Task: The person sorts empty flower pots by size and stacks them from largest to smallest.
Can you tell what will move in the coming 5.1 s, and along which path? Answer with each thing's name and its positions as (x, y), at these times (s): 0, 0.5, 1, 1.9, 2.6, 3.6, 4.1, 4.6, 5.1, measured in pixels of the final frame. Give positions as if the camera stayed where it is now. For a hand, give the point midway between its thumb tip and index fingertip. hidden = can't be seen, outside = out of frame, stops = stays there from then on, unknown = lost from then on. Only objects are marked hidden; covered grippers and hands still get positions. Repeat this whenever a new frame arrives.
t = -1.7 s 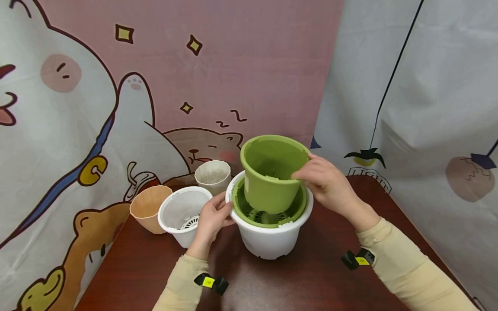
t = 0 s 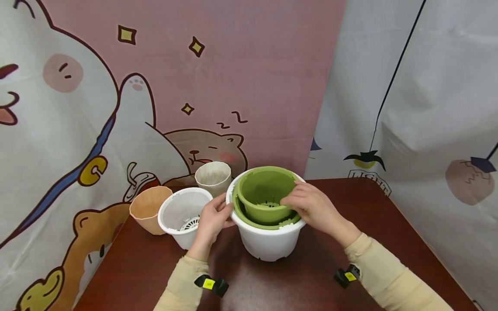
right hand: (292, 204) (291, 206) (289, 209) (286, 213) (305, 190) (314, 185) (315, 189) (312, 192) (312, 195)

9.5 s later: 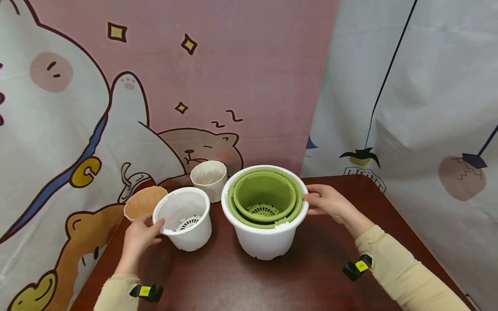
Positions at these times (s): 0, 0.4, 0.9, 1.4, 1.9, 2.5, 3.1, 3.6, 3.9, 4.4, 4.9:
small white perforated pot: (184, 218) (183, 218) (184, 218) (183, 219) (183, 218) (181, 211) (177, 198) (173, 184) (174, 177) (185, 167) (201, 160)
left hand: (163, 219) (162, 220) (162, 223) (161, 223) (160, 223) (158, 219) (151, 202) (145, 189) (147, 181) (157, 169) (172, 160)

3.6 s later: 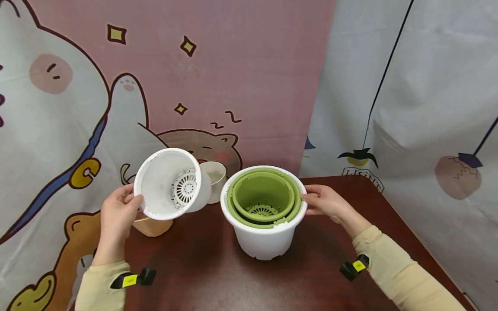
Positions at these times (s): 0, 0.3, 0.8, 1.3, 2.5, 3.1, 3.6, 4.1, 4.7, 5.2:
small white perforated pot: (172, 184) (174, 177) (184, 167) (200, 161) (243, 162) (253, 171) (259, 177) (262, 179) stops
left hand: (145, 190) (146, 182) (157, 170) (171, 160) (216, 155) (226, 160) (232, 164) (237, 167) (241, 169) (240, 173)

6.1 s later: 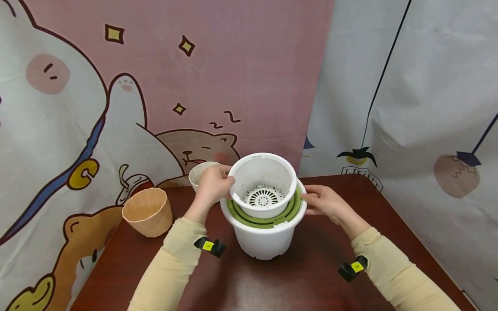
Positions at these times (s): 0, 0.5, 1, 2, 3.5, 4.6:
left hand: (239, 175) (241, 179) (239, 183) (232, 183) (218, 185) (222, 183)

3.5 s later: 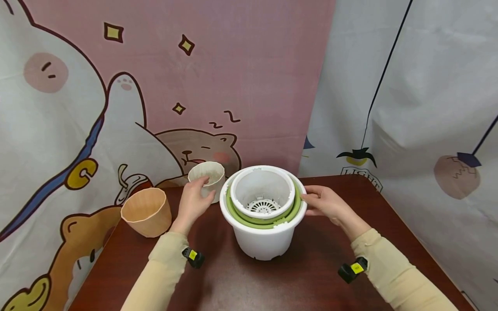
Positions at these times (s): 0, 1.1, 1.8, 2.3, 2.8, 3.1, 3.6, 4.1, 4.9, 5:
small cream ribbed pot: (208, 181) (208, 181) (208, 181) (207, 180) (206, 181) (205, 184) (200, 191) (201, 194) (199, 187) (200, 185)
left hand: (218, 185) (221, 183) (220, 185) (220, 190) (218, 192) (217, 194) (212, 196) (212, 196) (209, 188) (208, 186)

